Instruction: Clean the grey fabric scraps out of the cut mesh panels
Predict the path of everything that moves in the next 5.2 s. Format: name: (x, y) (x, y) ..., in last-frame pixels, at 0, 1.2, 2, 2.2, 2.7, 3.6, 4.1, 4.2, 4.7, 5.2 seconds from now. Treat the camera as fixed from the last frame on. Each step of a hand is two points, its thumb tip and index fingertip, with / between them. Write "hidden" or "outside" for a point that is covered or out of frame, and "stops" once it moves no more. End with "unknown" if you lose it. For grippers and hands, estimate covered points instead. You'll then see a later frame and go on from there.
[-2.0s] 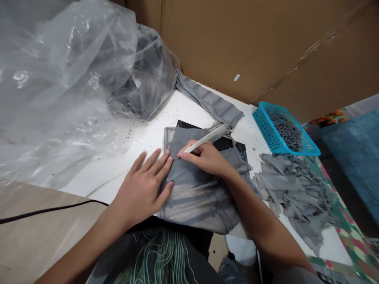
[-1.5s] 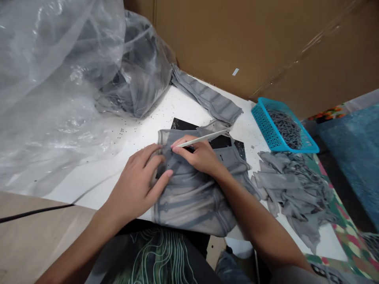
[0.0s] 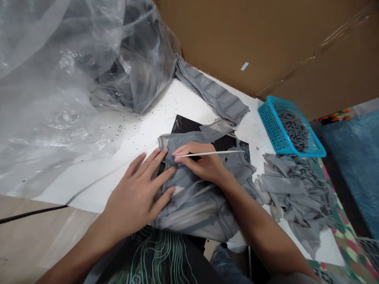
grey ribbed mesh panel: (198, 191) (199, 194) (201, 198) (201, 195) (201, 196) (202, 191) stops
slim white craft knife: (207, 154) (204, 151) (207, 147) (199, 132) (200, 139) (227, 137) (232, 137) stops
left hand: (173, 187)/(176, 169) (173, 187)/(176, 168) (175, 192)/(179, 167) (181, 191)/(178, 162) (181, 190)/(175, 170) (190, 160)/(178, 160) (189, 159)/(191, 150) (189, 160)/(190, 151) (187, 163)/(196, 151) (186, 163)/(194, 151)
right hand: (176, 157)/(174, 160) (174, 155)/(172, 157) (177, 155)/(179, 160) (173, 143)/(173, 147) (173, 145)/(171, 149) (199, 139)/(198, 143) (205, 138)/(204, 142) stops

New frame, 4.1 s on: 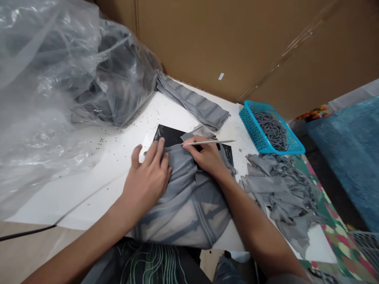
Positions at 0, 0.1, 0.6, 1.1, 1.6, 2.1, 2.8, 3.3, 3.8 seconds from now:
slim white craft knife: (208, 142) (209, 143) (211, 143) (210, 143) (209, 142) (203, 138) (210, 150) (210, 150) (203, 152)
left hand: (169, 166)/(172, 157) (169, 167)/(172, 158) (168, 170)/(178, 157) (168, 170)/(177, 158) (167, 170)/(176, 158) (167, 171)/(175, 158) (175, 169)/(175, 153) (176, 174)/(176, 151) (177, 175)/(175, 149)
right hand: (184, 144)/(184, 148) (185, 145)/(185, 148) (186, 146)/(185, 149) (186, 146)/(185, 150) (186, 147)/(184, 150) (185, 138)/(182, 143) (184, 156)/(182, 158) (184, 156)/(182, 158) (184, 149)/(181, 152)

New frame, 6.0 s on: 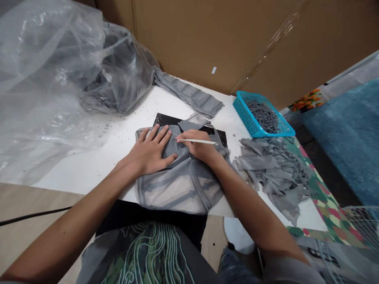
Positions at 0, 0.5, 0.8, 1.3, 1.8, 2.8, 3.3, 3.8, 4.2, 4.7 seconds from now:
grey ribbed mesh panel: (182, 169) (182, 168) (182, 168) (182, 165) (181, 164) outside (181, 118) (178, 129) stops
slim white craft knife: (197, 141) (213, 130) (221, 124) (256, 121) (242, 126) outside (207, 183) (207, 189) (232, 214) (212, 168)
grey fabric scrap: hidden (189, 126) (189, 126) (189, 126) (189, 126) outside (198, 154) (194, 159) (199, 155) (199, 155)
left hand: (176, 154)/(170, 131) (174, 147)/(167, 126) (158, 128)/(159, 127) (156, 116)/(153, 117) (156, 117)/(152, 119) unknown
right hand: (178, 140)/(176, 143) (188, 131)/(188, 135) (196, 127)/(197, 133) (236, 115)/(232, 117) (240, 111)/(234, 115) outside (203, 162)/(201, 161) (204, 171)/(203, 169) (215, 176)/(209, 166) (187, 165)/(189, 167)

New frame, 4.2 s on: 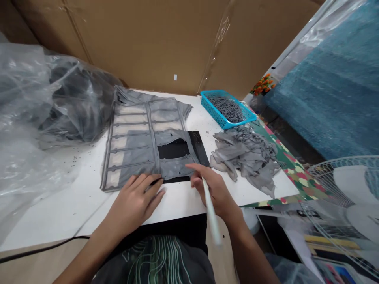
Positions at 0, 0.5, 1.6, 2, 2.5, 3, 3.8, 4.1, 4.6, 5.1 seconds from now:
slim white craft knife: (210, 209) (188, 171) (186, 180) (184, 178) (190, 171) (188, 167) (181, 178) (196, 164) (219, 143) (239, 125)
grey fabric scrap: (176, 167) (176, 167) (176, 167) (176, 167) (176, 167) (176, 167) (172, 162) (175, 162) (194, 154) (202, 147)
left hand: (163, 188)/(164, 181) (159, 196)/(162, 181) (160, 192)/(162, 178) (161, 191)/(161, 179) (158, 193)/(162, 180) (159, 191)/(163, 177) (160, 189)/(161, 177) (160, 189)/(162, 178) (164, 186)/(165, 177) (164, 185)/(165, 178)
right hand: (190, 178)/(184, 170) (165, 175)/(167, 177) (164, 172)/(163, 176) (168, 168)/(166, 172) (166, 175)/(166, 176) (165, 174)/(166, 176) (173, 164)/(169, 168) (179, 157)/(178, 162) (206, 137)/(204, 142) (222, 128)/(218, 130)

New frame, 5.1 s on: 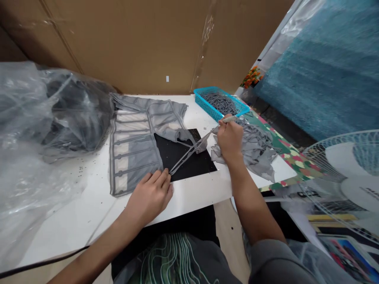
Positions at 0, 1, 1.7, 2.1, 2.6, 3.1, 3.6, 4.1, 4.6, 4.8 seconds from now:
slim white craft knife: (235, 118) (189, 171) (203, 154) (203, 147) (187, 177) (187, 178) (197, 169) (196, 152) (207, 163) (200, 174)
grey fabric scrap: (203, 143) (180, 155) (183, 155) (180, 154) (175, 157) (177, 155) (178, 160) (183, 154) (180, 158) (178, 160)
left hand: (171, 183)/(171, 176) (169, 158)/(167, 161) (167, 156)/(166, 160) (172, 156)/(171, 160) (172, 155)/(170, 159) (174, 154)/(172, 156) unknown
right hand: (219, 122)/(216, 125) (173, 166)/(172, 167) (190, 151)/(187, 156) (186, 149)/(184, 153) (173, 165)/(172, 166) (176, 159)/(172, 159) (180, 160)/(174, 161) (186, 147)/(181, 149) (183, 157)/(181, 161) (176, 164)/(175, 167)

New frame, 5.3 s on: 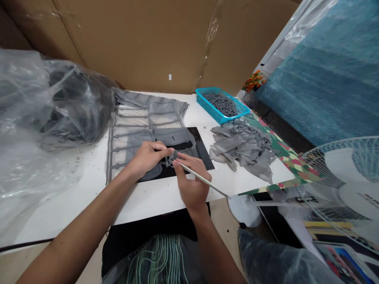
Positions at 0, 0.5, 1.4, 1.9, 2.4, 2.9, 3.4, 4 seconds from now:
slim white craft knife: (201, 178) (192, 171) (291, 132) (217, 149) (194, 152) (191, 160) (209, 169) (193, 165)
grey fabric scrap: (174, 157) (172, 162) (256, 156) hidden hidden hidden hidden hidden
left hand: (177, 149)/(169, 158) (176, 151)/(170, 159) (169, 136)/(165, 142) (173, 128)/(174, 139) (166, 155)/(155, 135) (160, 157)/(154, 141) (160, 185)/(166, 174) (164, 187)/(169, 176)
right hand: (175, 160)/(172, 162) (177, 157)/(173, 158) (264, 133)/(260, 132) (194, 157)/(196, 159) (178, 157)/(177, 160) (178, 179)/(178, 182) (180, 169)/(179, 171) (170, 170)/(169, 171)

